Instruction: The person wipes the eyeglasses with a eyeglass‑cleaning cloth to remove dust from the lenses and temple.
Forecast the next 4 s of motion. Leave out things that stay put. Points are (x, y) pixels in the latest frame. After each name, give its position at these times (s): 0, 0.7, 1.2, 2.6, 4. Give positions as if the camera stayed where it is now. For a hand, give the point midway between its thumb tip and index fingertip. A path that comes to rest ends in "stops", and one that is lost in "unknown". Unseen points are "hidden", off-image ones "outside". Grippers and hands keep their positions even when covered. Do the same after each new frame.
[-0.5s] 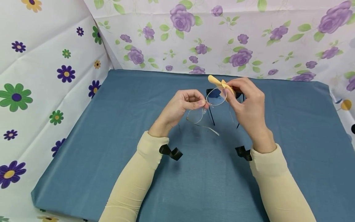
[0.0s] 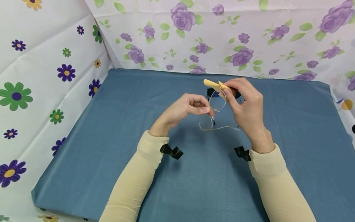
thin metal-rimmed eyeglasses: (214, 111) (215, 108) (205, 98) (204, 96) (199, 109)
yellow cleaning cloth: (219, 88) (222, 85) (222, 91) (236, 90) (222, 96)
left hand: (207, 110) (210, 106) (201, 98) (198, 95) (198, 90)
right hand: (220, 89) (222, 89) (222, 91) (235, 87) (223, 93)

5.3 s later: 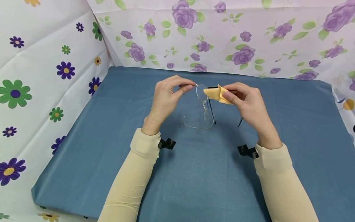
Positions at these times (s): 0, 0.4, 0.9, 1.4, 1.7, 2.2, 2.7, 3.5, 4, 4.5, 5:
thin metal-rimmed eyeglasses: (204, 106) (210, 101) (210, 104) (210, 110) (210, 111) (212, 108) (209, 108) (207, 108) (205, 107) (205, 104) (207, 105)
yellow cleaning cloth: (218, 94) (209, 92) (212, 93) (212, 98) (212, 98) (221, 97) (206, 108) (205, 101) (203, 101) (204, 96) (205, 99)
left hand: (192, 87) (198, 92) (203, 95) (203, 98) (201, 98) (195, 92) (192, 97) (194, 99) (191, 97) (190, 95) (190, 94)
right hand: (219, 91) (207, 92) (209, 95) (209, 101) (208, 101) (219, 95) (205, 108) (202, 106) (196, 106) (199, 101) (200, 102)

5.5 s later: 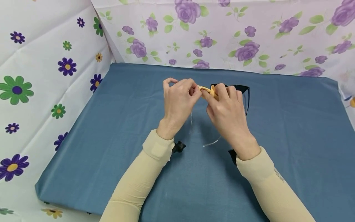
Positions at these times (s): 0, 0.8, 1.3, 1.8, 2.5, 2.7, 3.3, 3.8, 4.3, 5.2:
thin metal-rimmed eyeglasses: (210, 100) (211, 97) (209, 100) (210, 98) (208, 97) (209, 94) (203, 90) (187, 80) (185, 84) (185, 91)
yellow cleaning cloth: (210, 92) (213, 93) (211, 92) (211, 94) (217, 86) (222, 82) (235, 77) (243, 74) (273, 82) (274, 102)
left hand: (193, 90) (192, 89) (195, 92) (192, 90) (189, 89) (188, 88) (180, 83) (166, 77) (167, 80) (169, 85)
right hand: (205, 96) (207, 96) (204, 96) (208, 98) (219, 89) (224, 86) (236, 81) (245, 78) (274, 83) (276, 101)

